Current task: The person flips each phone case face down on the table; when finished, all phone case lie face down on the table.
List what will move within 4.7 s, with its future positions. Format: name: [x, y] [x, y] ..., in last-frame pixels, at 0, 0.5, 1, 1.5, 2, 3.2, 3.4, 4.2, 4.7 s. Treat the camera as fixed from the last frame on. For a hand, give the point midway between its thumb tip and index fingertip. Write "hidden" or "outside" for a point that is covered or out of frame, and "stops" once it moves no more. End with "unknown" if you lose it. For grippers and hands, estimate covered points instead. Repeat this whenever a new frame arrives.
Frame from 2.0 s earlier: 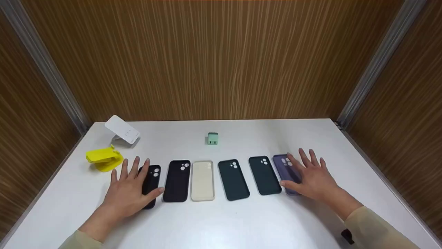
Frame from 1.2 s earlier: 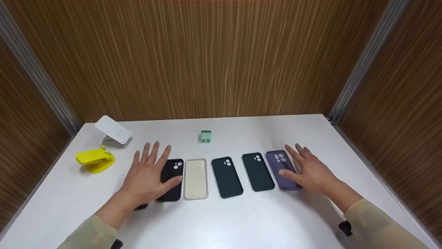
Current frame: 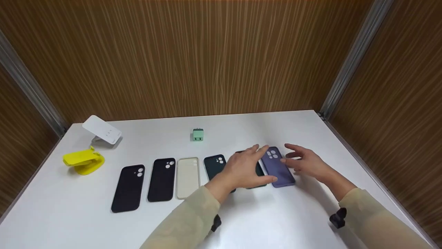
left hand: [275, 160] [279, 167] [278, 173] [277, 174] [277, 173] [285, 168] [289, 166] [285, 165] [281, 163]
right hand: [286, 151] [286, 156] [287, 161] [286, 162] [287, 161] [289, 156] [288, 156] [284, 155] [281, 156]

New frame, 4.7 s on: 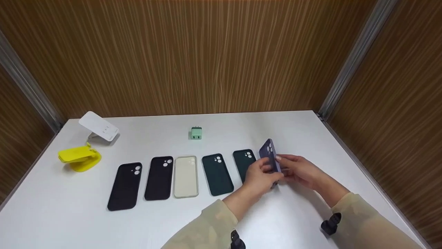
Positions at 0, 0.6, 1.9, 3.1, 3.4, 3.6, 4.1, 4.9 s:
purple phone case: [271, 160] [272, 163] [278, 161] [279, 165] stops
left hand: [280, 164] [278, 162] [274, 161] [275, 166] [274, 166] [274, 165] [276, 167] [265, 156]

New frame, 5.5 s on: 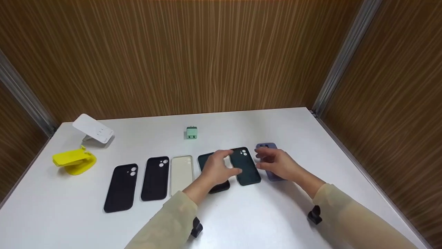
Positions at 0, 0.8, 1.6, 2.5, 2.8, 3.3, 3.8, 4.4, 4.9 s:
left hand: [241, 158] [242, 165] [243, 168] [242, 168] [241, 169] [242, 167] [251, 163] [249, 163] [247, 162]
right hand: [260, 156] [258, 160] [258, 162] [256, 157] [256, 154] [256, 157] [256, 155] [253, 153] [246, 155]

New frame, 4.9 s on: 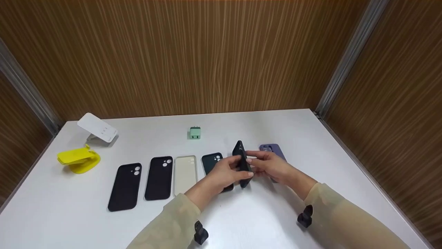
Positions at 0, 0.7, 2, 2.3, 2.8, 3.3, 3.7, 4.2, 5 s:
dark green phone case: [242, 164] [238, 164] [250, 158] [251, 160] [251, 160] [251, 162] [252, 163] stops
left hand: [251, 163] [246, 158] [244, 154] [245, 155] [245, 157] [245, 158] [246, 159] stops
right hand: [250, 155] [245, 159] [259, 149] [261, 150] [262, 152] [261, 153] [262, 154] [262, 156] [261, 158]

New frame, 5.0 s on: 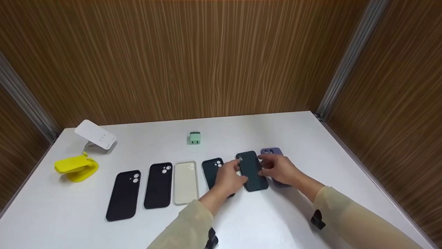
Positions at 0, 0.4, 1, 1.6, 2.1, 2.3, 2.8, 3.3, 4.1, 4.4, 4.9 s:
left hand: [247, 167] [247, 167] [241, 162] [216, 168] [215, 177] [214, 178] stops
right hand: [262, 163] [262, 164] [262, 164] [247, 160] [231, 171] stops

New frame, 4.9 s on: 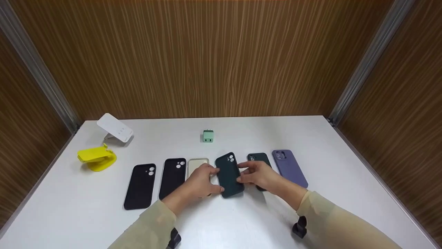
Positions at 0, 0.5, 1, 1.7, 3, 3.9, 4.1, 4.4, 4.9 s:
left hand: [225, 178] [233, 171] [231, 166] [230, 163] [228, 163] [226, 162] [227, 163] [227, 164] [228, 167]
right hand: [241, 171] [242, 171] [241, 170] [233, 168] [232, 169] [246, 159] [246, 160] stops

